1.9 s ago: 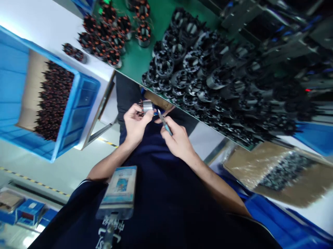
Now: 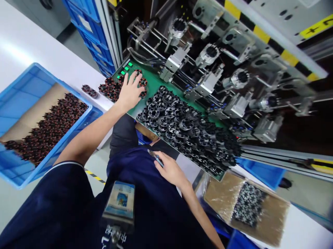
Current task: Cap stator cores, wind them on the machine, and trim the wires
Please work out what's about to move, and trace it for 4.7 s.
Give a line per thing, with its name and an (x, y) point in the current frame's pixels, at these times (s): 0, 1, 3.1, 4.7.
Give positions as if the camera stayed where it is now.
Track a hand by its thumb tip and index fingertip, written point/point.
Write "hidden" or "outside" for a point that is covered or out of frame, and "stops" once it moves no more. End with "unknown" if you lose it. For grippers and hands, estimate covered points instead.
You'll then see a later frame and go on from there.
teal-handled wire cutters: (157, 159) (202, 145) (162, 155) (145, 151)
copper-wound stator: (141, 92) (158, 137) (155, 136) (16, 141)
left hand: (149, 98)/(145, 91) (161, 152)/(161, 140) (157, 146)/(159, 141) (31, 131)/(21, 140)
right hand: (155, 161)/(150, 155) (174, 146)/(169, 145) (158, 158)/(155, 155) (141, 153)/(142, 152)

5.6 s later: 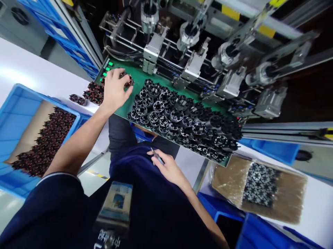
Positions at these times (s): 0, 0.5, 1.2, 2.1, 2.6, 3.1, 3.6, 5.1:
teal-handled wire cutters: (157, 156) (188, 143) (178, 139) (180, 140) (151, 152) (150, 151) (152, 150) (154, 158)
copper-wound stator: (126, 81) (141, 137) (143, 138) (140, 134) (134, 133) (88, 137) (56, 140) hidden
left hand: (138, 92)/(130, 86) (158, 150)/(145, 142) (154, 150)/(147, 140) (135, 137)/(145, 134) (137, 142)/(140, 135) unknown
right hand: (152, 156)/(147, 154) (152, 146)/(151, 137) (151, 144)/(152, 139) (163, 148)/(163, 150) (146, 155)/(142, 152) (144, 155)/(139, 151) (147, 153)/(147, 153) (148, 161)/(146, 160)

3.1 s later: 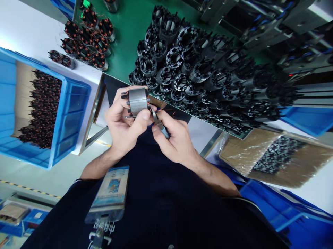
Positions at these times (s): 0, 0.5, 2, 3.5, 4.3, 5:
teal-handled wire cutters: (159, 123) (158, 123) (162, 131) (207, 100) (206, 100) (165, 122)
copper-wound stator: (73, 107) (40, 113) hidden hidden hidden hidden
copper-wound stator: (111, 4) (111, 4) outside (152, 99) (147, 95) (147, 101)
right hand: (151, 128)/(144, 124) (153, 126)/(152, 126) (154, 134)/(151, 134) (162, 122)/(167, 124) (181, 113)/(171, 113) (155, 129)/(145, 119)

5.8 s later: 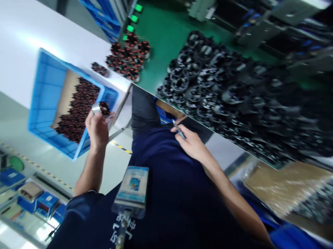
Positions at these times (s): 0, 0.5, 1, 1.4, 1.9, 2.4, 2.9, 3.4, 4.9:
teal-handled wire cutters: (178, 130) (168, 134) (163, 134) (174, 139) (234, 138) (243, 130) (270, 136) (196, 142) (172, 129)
copper-wound stator: (100, 109) (55, 111) hidden hidden hidden hidden hidden hidden hidden
copper-wound stator: (133, 75) (133, 75) (133, 75) (127, 75) (168, 106) (183, 119) (181, 122) (175, 118) (55, 93)
left hand: (96, 109)/(100, 110) (54, 99)/(58, 110) (72, 96)/(64, 93) (140, 80)/(133, 79) (187, 126)/(165, 113) (193, 135)/(185, 128) (185, 133)/(182, 125) (195, 132)/(182, 121) (63, 94)/(62, 96)
right hand: (175, 136)/(170, 132) (162, 136)/(162, 135) (159, 137)/(159, 138) (168, 142)/(168, 142) (198, 131)/(192, 124) (203, 145)/(198, 145) (230, 148)/(220, 149) (188, 146)/(185, 146) (170, 132)/(167, 132)

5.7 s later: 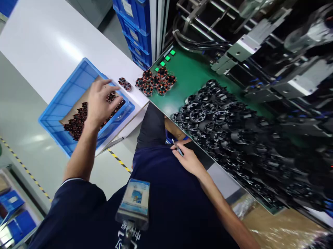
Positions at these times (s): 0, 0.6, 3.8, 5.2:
teal-handled wire cutters: (178, 149) (198, 161) (217, 168) (186, 153)
copper-wound stator: (163, 89) (177, 102) (219, 149) (82, 83)
left hand: (122, 98)/(119, 91) (189, 110)/(175, 107) (232, 168)/(220, 156) (89, 87)/(85, 86)
right hand: (174, 150)/(171, 150) (191, 158)/(183, 154) (207, 166)/(213, 175) (182, 156)/(178, 155)

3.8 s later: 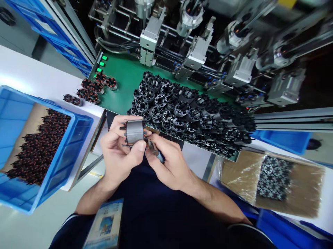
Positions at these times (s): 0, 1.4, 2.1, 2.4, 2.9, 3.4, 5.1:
teal-handled wire cutters: (154, 149) (156, 145) (150, 144) (148, 147) (167, 145) (196, 135) (158, 150)
copper-wound stator: (135, 132) (11, 116) hidden hidden hidden hidden hidden
copper-wound stator: (111, 83) (111, 83) (111, 83) (111, 83) (124, 100) (148, 135) hidden
left hand: (144, 144)/(144, 138) (24, 118)/(19, 119) (54, 114)/(49, 109) (116, 96)/(113, 88) (135, 113)/(119, 106) (165, 161)/(149, 134) unknown
right hand: (147, 151)/(150, 157) (154, 149)/(151, 150) (149, 150)/(144, 145) (149, 153)/(140, 144) (155, 146)/(148, 142) (160, 142)/(158, 140) (151, 156)/(146, 151)

